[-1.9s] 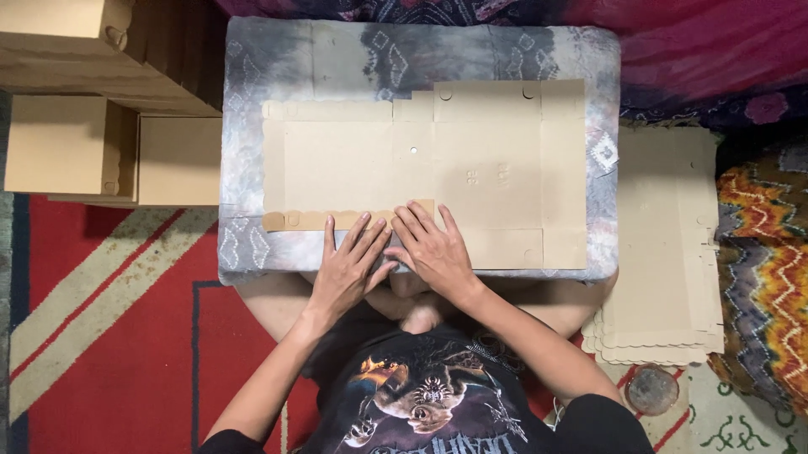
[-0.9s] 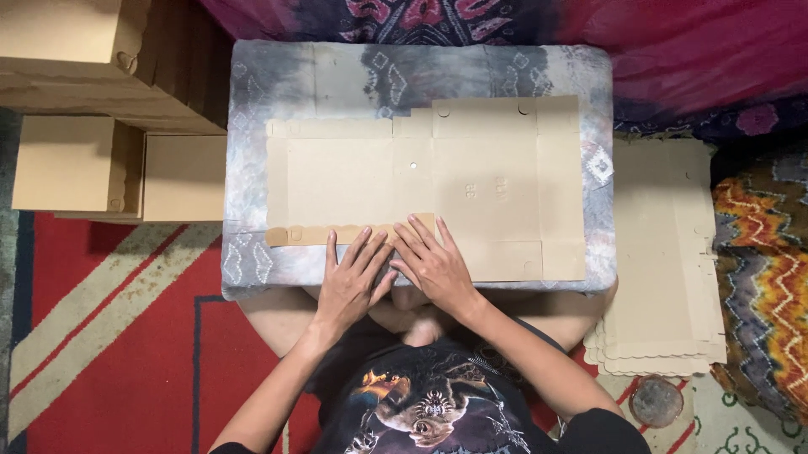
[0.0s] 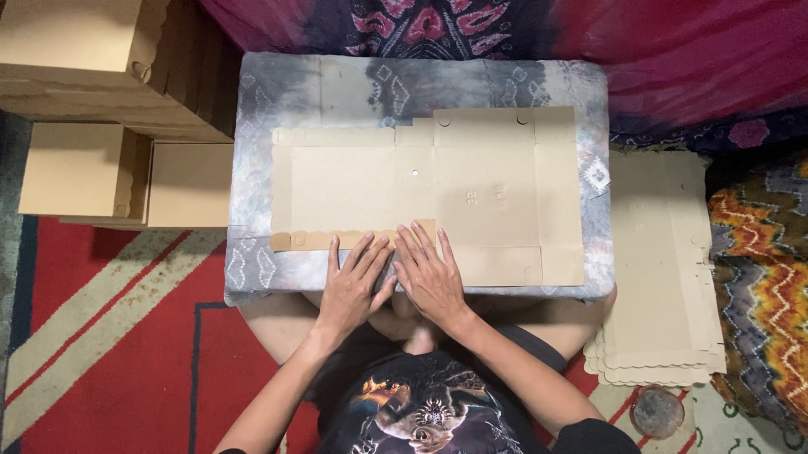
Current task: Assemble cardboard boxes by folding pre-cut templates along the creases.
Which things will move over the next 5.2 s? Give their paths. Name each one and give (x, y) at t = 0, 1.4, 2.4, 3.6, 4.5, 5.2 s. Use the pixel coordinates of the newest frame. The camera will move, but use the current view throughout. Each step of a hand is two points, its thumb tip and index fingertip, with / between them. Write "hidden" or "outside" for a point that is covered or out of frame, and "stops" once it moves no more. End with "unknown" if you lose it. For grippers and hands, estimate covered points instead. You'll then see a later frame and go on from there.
pre-cut cardboard box template: (428, 195) (425, 198) (380, 199) (374, 195) (379, 202) (364, 198)
left hand: (397, 278)/(393, 249) (400, 284)/(397, 248) (401, 249)/(387, 241) (425, 284)/(433, 251) (413, 293)/(414, 255) (394, 291)/(380, 249)
right hand: (392, 263)/(395, 239) (432, 295)/(434, 263) (476, 253)/(487, 219) (427, 279)/(434, 252) (459, 291)/(469, 257) (443, 290)/(457, 250)

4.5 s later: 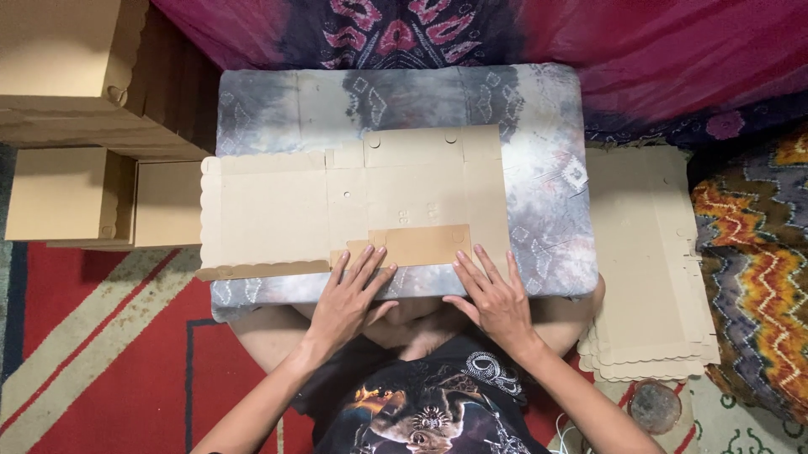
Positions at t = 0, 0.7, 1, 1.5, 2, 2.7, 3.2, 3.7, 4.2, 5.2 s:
pre-cut cardboard box template: (360, 214) (345, 211) (338, 209) stops
left hand: (398, 303)/(397, 266) (379, 303)/(363, 262) (394, 306)/(384, 256) (383, 303)/(373, 257) (379, 299)/(363, 256) (388, 308)/(371, 260) (391, 310)/(381, 258) (390, 309)/(370, 260) (379, 300)/(361, 260) (401, 310)/(384, 257)
right hand: (444, 299)/(453, 265) (428, 299)/(440, 258) (383, 301)/(390, 258) (412, 293)/(414, 253) (439, 280)/(446, 249) (399, 294)/(409, 260) (379, 303)/(381, 261) (407, 298)/(412, 259) (430, 290)/(438, 256) (381, 294)/(383, 258)

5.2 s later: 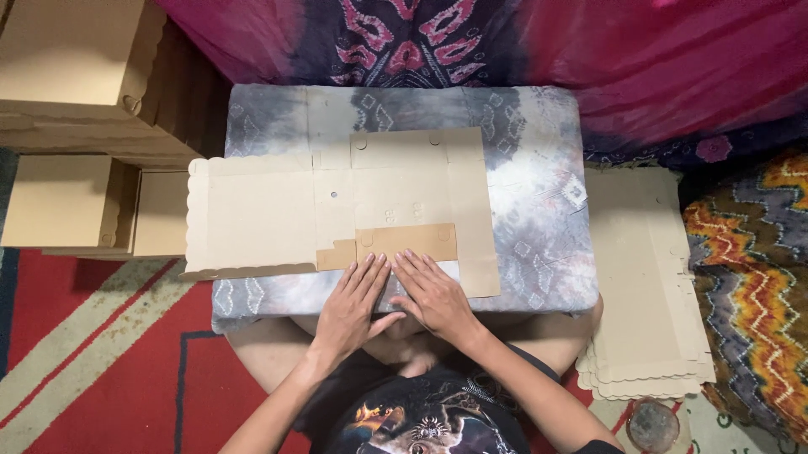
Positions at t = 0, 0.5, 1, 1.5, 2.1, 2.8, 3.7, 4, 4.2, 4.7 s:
pre-cut cardboard box template: (347, 214) (350, 214) (350, 211) (348, 215) (349, 214) (346, 210) (345, 215) (337, 221) (323, 226) (312, 229)
left hand: (407, 317)/(391, 264) (400, 314)/(386, 264) (393, 309)/(371, 260) (416, 317)/(397, 260) (396, 313)/(378, 259) (383, 303)/(366, 256) (401, 308)/(387, 254) (384, 316)/(368, 264) (370, 318)/(354, 268) (411, 316)/(396, 269)
right hand: (387, 301)/(390, 265) (423, 292)/(426, 262) (437, 285)/(443, 257) (390, 293)/(393, 259) (415, 287)/(414, 258) (436, 280)/(441, 254) (409, 293)/(407, 258) (439, 299)/(437, 268) (444, 304)/(443, 274) (443, 318)/(443, 280)

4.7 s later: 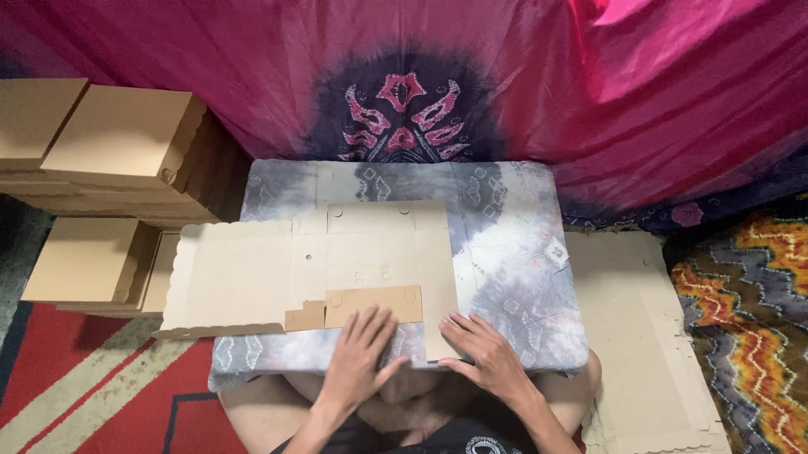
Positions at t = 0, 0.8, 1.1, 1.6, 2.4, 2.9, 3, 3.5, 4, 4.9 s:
left hand: (410, 361)/(396, 316) (440, 352)/(437, 317) (437, 348)/(436, 315) (428, 345)/(425, 316) (434, 352)/(427, 324) (432, 351)/(428, 323) (431, 350)/(428, 324) (430, 348)/(434, 323) (430, 351)/(428, 321) (401, 354)/(389, 323)
right hand: (440, 365)/(439, 326) (442, 321)/(442, 309) (437, 338)/(436, 314) (438, 347)/(450, 315) (437, 351)/(442, 325) (444, 346)/(460, 321) (443, 346)/(459, 321) (427, 342)/(432, 323) (441, 338)/(448, 324) (450, 338)/(456, 322)

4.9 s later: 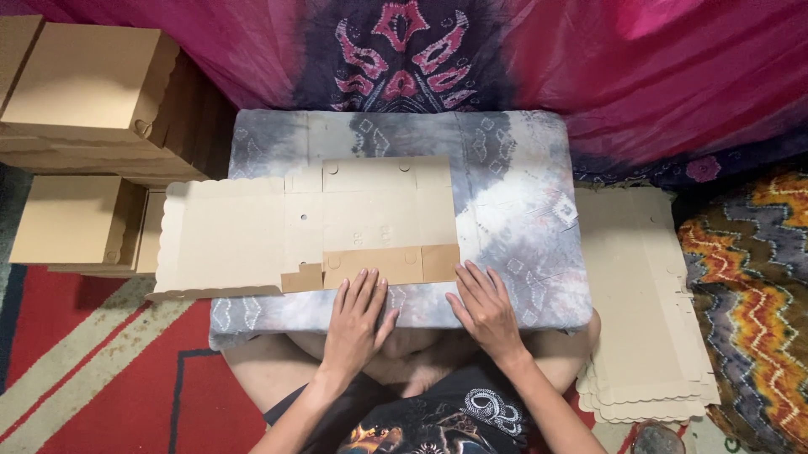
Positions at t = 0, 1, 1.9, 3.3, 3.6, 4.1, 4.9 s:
pre-cut cardboard box template: (316, 237) (321, 236) (317, 234) (319, 235) (314, 235) (316, 235) (335, 239)
left hand: (397, 310)/(385, 280) (393, 309)/(385, 284) (356, 314)/(351, 283) (352, 305)/(344, 279) (341, 308)/(335, 279) (356, 292)/(342, 252) (334, 311)/(335, 304)
right hand: (448, 295)/(455, 279) (430, 299)/(432, 279) (450, 295)/(456, 278) (443, 298)/(447, 278) (446, 291)/(447, 271) (433, 213)/(442, 183) (470, 219)/(483, 179)

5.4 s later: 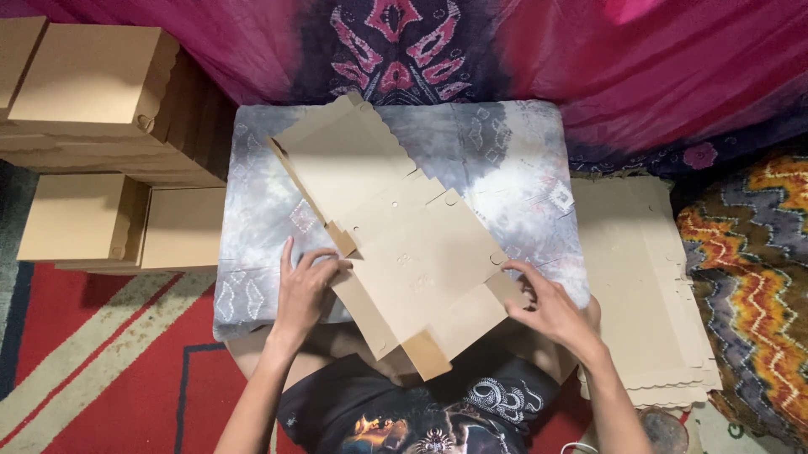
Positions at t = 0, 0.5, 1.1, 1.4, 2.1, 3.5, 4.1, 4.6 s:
pre-cut cardboard box template: (389, 230) (383, 225) (378, 217) (382, 213) (410, 175) stops
left hand: (336, 282)/(345, 273) (311, 244)/(307, 230) (305, 198)/(295, 184) (303, 196)/(299, 187) (383, 146)/(357, 106) (364, 315)/(383, 268) (362, 272)/(346, 265) (378, 281)/(392, 263)
right hand: (502, 306)/(501, 264) (467, 219)/(470, 194) (381, 158)/(390, 137) (401, 159)/(407, 147) (462, 135)/(473, 131) (453, 319)/(449, 278) (466, 259)/(470, 233) (447, 258)/(445, 253)

